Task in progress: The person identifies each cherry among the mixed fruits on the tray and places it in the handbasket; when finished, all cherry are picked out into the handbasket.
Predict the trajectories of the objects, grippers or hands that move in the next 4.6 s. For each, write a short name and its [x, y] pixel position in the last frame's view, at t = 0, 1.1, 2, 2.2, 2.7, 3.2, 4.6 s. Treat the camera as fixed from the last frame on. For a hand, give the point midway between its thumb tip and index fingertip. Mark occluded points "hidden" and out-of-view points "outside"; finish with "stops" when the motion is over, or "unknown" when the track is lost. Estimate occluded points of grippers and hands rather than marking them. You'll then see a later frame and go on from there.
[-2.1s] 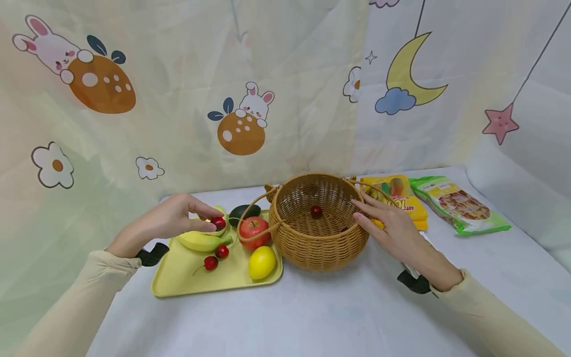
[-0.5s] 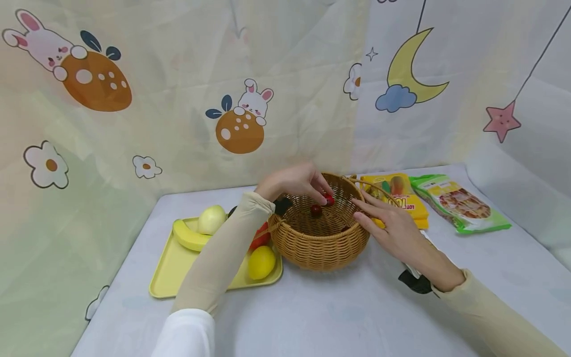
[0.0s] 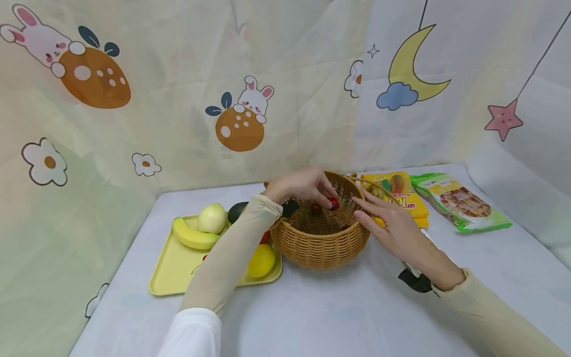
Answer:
red cherry: [334, 203] [334, 229] stops
left hand: [337, 205] [335, 205] [336, 204] [339, 201] [325, 174] [257, 197] [210, 264]

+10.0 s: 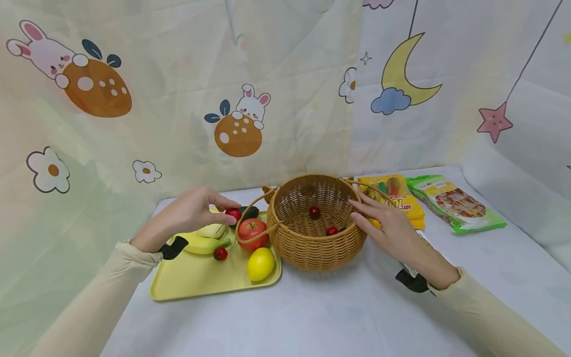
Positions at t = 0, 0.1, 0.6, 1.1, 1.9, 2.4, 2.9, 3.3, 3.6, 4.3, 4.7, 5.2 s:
red cherry: [233, 215] [241, 208] [283, 195] [317, 192] [331, 203] [328, 222] stops
left hand: [239, 217] [246, 211] [289, 198] [324, 195] [338, 204] [339, 202] [338, 202] [340, 197] [338, 187] [263, 194] [222, 224] [209, 249]

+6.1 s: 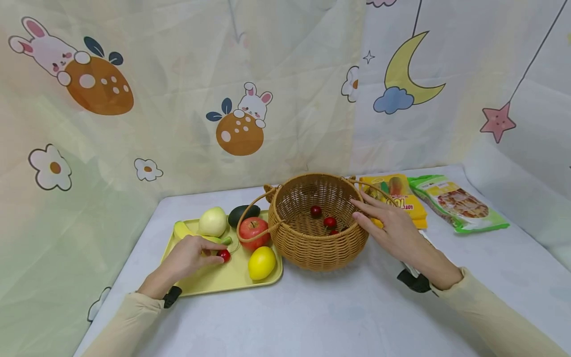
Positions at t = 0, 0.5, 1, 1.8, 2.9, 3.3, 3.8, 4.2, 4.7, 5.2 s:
red cherry: [224, 256] [224, 256] [224, 255] [220, 255] [247, 197] [284, 189] [323, 190] [331, 201] [334, 209] [334, 209]
left hand: [225, 257] [225, 257] [226, 257] [222, 256] [248, 198] [286, 190] [326, 191] [335, 202] [338, 210] [338, 210]

